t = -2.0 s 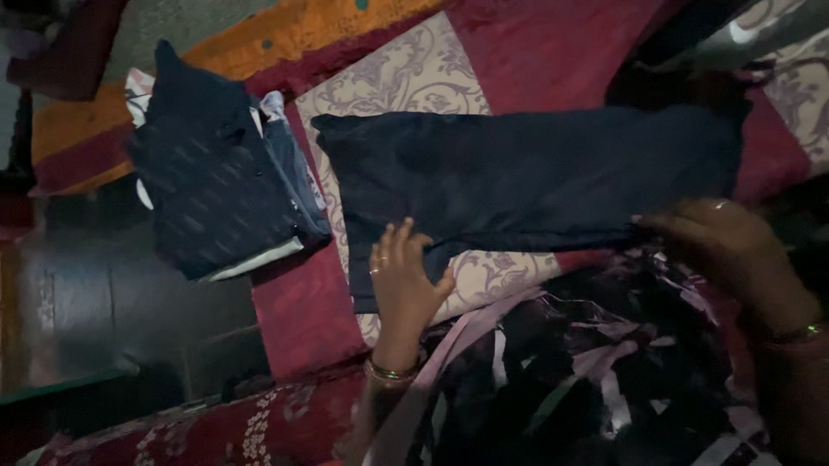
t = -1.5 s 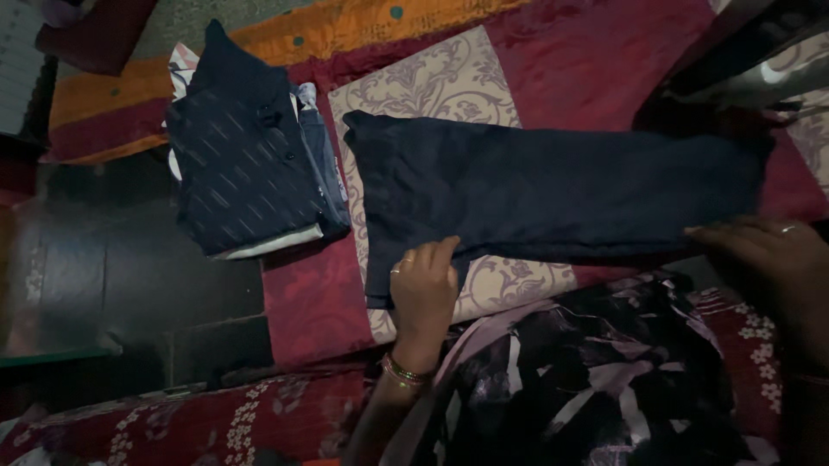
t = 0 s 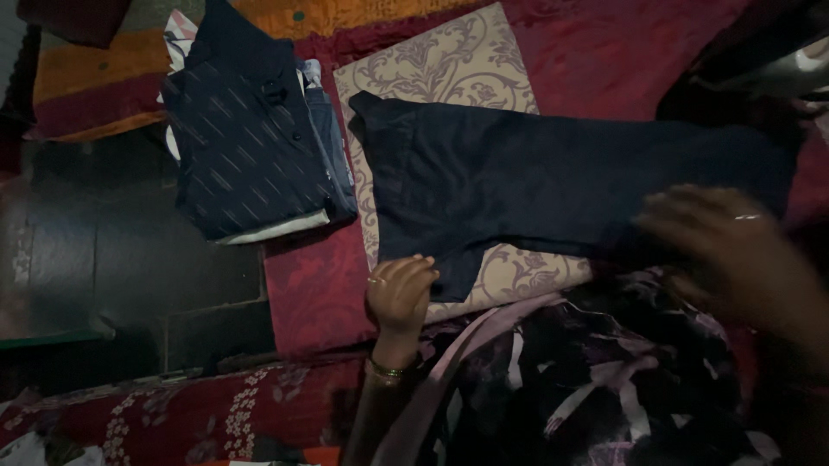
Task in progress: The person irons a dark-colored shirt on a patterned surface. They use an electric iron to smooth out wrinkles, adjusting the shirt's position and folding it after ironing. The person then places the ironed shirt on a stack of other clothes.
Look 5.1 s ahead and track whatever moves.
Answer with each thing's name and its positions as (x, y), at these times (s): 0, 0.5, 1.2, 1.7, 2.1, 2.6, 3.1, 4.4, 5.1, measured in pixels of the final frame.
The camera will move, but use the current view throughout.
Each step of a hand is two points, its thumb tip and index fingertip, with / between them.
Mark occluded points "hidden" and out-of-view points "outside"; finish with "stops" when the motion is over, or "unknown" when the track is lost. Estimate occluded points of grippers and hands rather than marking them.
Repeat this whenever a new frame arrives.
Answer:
plain dark navy shirt: (563, 185) (559, 185) (562, 186) (569, 179) (568, 180) (560, 182) (565, 174) (536, 182) (530, 192)
white and chrome electric iron: (777, 54) (777, 54) (777, 54) (777, 54) (777, 54) (777, 54) (777, 54) (447, 221) (447, 220)
left hand: (428, 260)/(433, 273) (427, 274)/(435, 272) (411, 286)/(429, 273) (467, 311)/(458, 268) (463, 279)/(458, 276) (486, 242)/(457, 196) (414, 237)/(399, 216) (396, 301)/(381, 295) (384, 295)/(380, 296)
right hand: (671, 277)/(651, 221) (462, 282)/(454, 266) (497, 285)/(487, 253) (517, 261)/(501, 237) (511, 255)/(505, 239) (657, 236)/(698, 177) (774, 35)/outside (430, 257)/(413, 211) (460, 278)/(417, 236)

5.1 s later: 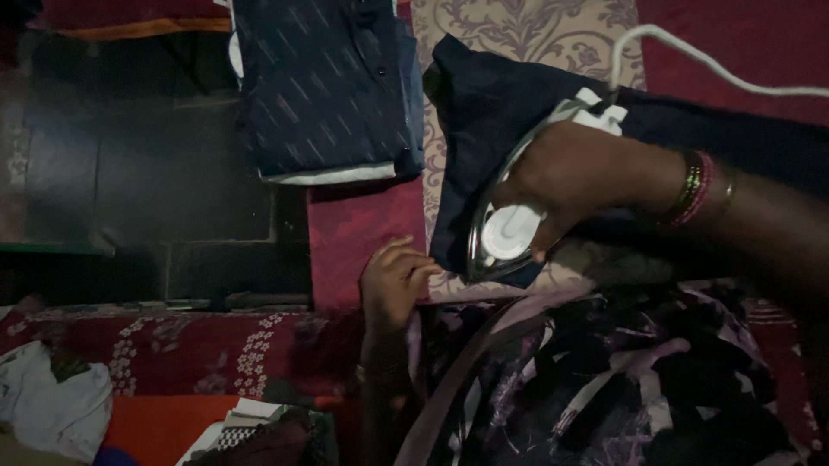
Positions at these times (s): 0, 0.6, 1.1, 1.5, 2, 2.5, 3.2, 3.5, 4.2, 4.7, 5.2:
plain dark navy shirt: (628, 175) (637, 170) (637, 179) (635, 156) (641, 175) (646, 161) (644, 172) (649, 177) (635, 162) (659, 175) (646, 181)
white and chrome electric iron: (538, 192) (531, 209) (605, 178) (683, 193) (603, 168) (577, 146) (783, 201) (698, 163) (739, 200) outside (708, 154)
left hand: (435, 264)/(431, 264) (442, 225)/(441, 193) (445, 223)/(446, 192) (459, 222)/(457, 190) (541, 248)/(472, 190) (540, 246)/(472, 187) (555, 127)/(528, 88) (527, 101)/(514, 67) (534, 140)/(514, 99) (573, 144)/(559, 97) (604, 140)/(570, 96)
right hand: (542, 260)/(494, 205) (486, 265)/(512, 219) (537, 189)/(587, 177) (651, 211)/(667, 146) (549, 169)/(572, 112) (541, 143)/(538, 76) (750, 214)/(760, 121) (665, 150)/(674, 83) (713, 203)/(696, 133) outside (695, 130)/(706, 64)

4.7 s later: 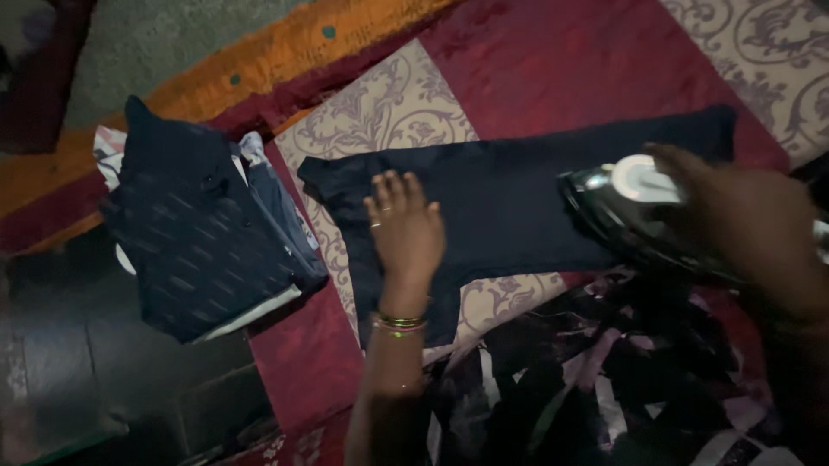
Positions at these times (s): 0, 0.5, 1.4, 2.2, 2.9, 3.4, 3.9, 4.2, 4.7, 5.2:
plain dark navy shirt: (512, 207) (504, 216) (494, 210) (493, 206) (496, 207) (491, 201) (491, 208) (494, 221) (501, 226) (501, 224)
white and chrome electric iron: (680, 223) (513, 190) (729, 199) (750, 205) (740, 94) outside (638, 230) (420, 204) (370, 203) (382, 189)
left hand: (433, 207)/(405, 176) (452, 197)/(417, 169) (497, 228)/(455, 178) (497, 233)/(459, 172) (492, 231)/(453, 172) (489, 231)/(454, 171) (414, 220)/(370, 195) (396, 230)/(349, 200) (416, 234)/(373, 209) (415, 234)/(373, 210)
right hand: (675, 224)/(673, 158) (495, 179)/(473, 132) (672, 201)/(696, 133) (696, 191)/(727, 130) (694, 64)/(730, 21) (761, 217)/(789, 147) (591, 183)/(580, 106) (427, 179)/(393, 137) (408, 181)/(389, 136) (407, 157)/(393, 117)

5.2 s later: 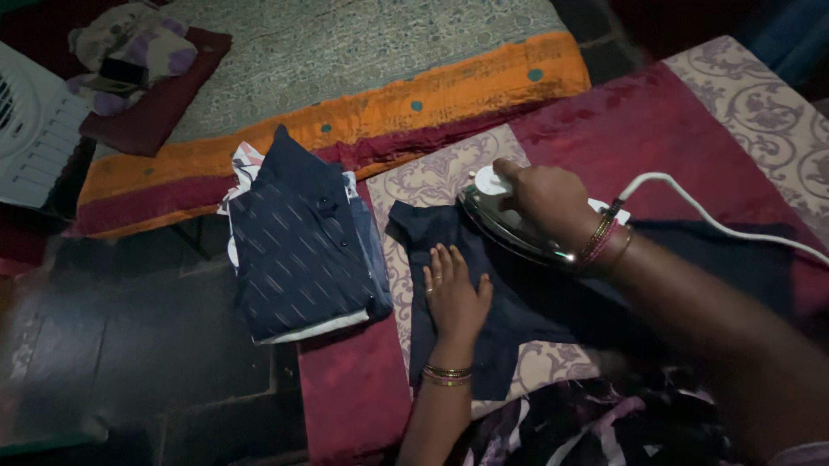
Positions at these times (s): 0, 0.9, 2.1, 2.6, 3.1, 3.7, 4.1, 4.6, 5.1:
plain dark navy shirt: (570, 285) (564, 272) (555, 287) (572, 289) (622, 148) (579, 258) (573, 261) (577, 254) (576, 254)
white and chrome electric iron: (525, 217) outside (815, 109) (814, 120) stops
left hand: (485, 277)/(451, 246) (481, 273)/(446, 243) (467, 268)/(452, 249) (441, 227)/(452, 204) (414, 128)/(419, 108) (426, 269)/(433, 261) (432, 307)/(435, 267) (503, 260)/(487, 223) (510, 267)/(492, 229)
right hand: (504, 204)/(500, 169) (798, 282)/(826, 225) (758, 150)/(817, 123) (723, 252)/(715, 229) (796, 232)/(787, 210) (756, 351)/(751, 333) (815, 338)/(805, 328) (768, 338)/(762, 340) (684, 279)/(707, 235)

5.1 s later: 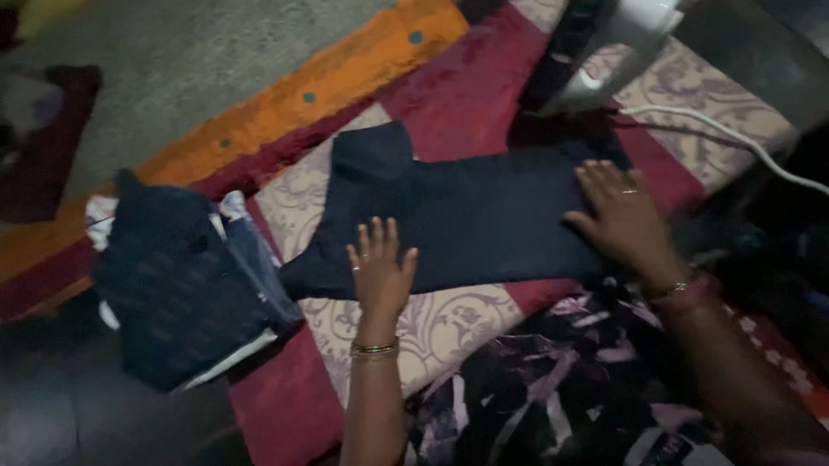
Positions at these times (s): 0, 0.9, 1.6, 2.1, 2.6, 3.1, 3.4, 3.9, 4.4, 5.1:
plain dark navy shirt: (466, 223) (465, 238) (457, 227) (463, 232) (458, 233) (457, 236) (456, 235) (455, 234) (456, 231) (454, 248)
white and chrome electric iron: (596, 52) (547, 90) (375, 285) (365, 290) (636, 267) (662, 235) (644, 183) (665, 242) (641, 265) (363, 255)
left hand: (414, 250)/(388, 219) (346, 288)/(334, 284) (334, 287)/(331, 276) (333, 284)/(328, 273) (328, 284)/(327, 269) (429, 245)/(401, 218) (431, 249)/(398, 219) (432, 248)/(398, 218) (356, 250)/(332, 222) (301, 279)/(299, 244)
right hand: (563, 221)/(572, 173) (561, 138)/(586, 81) (419, 296)/(407, 246) (395, 278)/(379, 237) (641, 255)/(658, 190) (643, 225)/(682, 170) (615, 160)/(648, 112) (662, 241)/(683, 184) (638, 268)/(629, 201) (381, 249)/(352, 209)

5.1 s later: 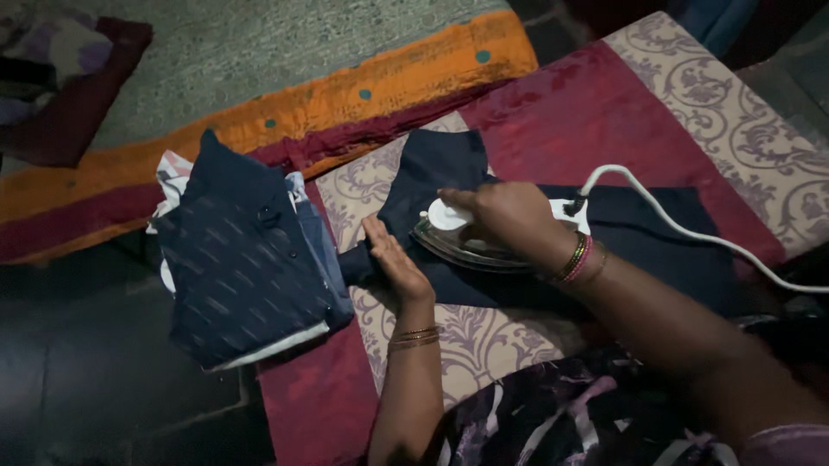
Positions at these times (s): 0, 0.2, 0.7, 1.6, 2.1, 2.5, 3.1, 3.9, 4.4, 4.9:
plain dark navy shirt: (525, 252) (521, 262) (507, 254) (514, 267) (518, 248) (516, 244) (522, 245) (523, 251) stops
white and chrome electric iron: (492, 233) (508, 238) (624, 261) (488, 225) (673, 248) (653, 228) (688, 283) (753, 164) (667, 67) (675, 97)
left hand: (368, 253)/(363, 220) (370, 252)/(366, 216) (375, 251)/(372, 211) (387, 243)/(370, 208) (470, 244)/(435, 207) (473, 242)/(435, 203) (472, 241)/(435, 201) (468, 246)/(432, 207) (467, 248)/(429, 209) (462, 251)/(433, 212)
right hand: (462, 238)/(442, 192) (480, 244)/(467, 199) (595, 262)/(585, 207) (464, 216)/(459, 166) (652, 240)/(657, 182) (629, 217)/(637, 163) (685, 291)/(644, 236) (738, 159)/(791, 91) (674, 88)/(748, 47) (671, 139)/(755, 98)

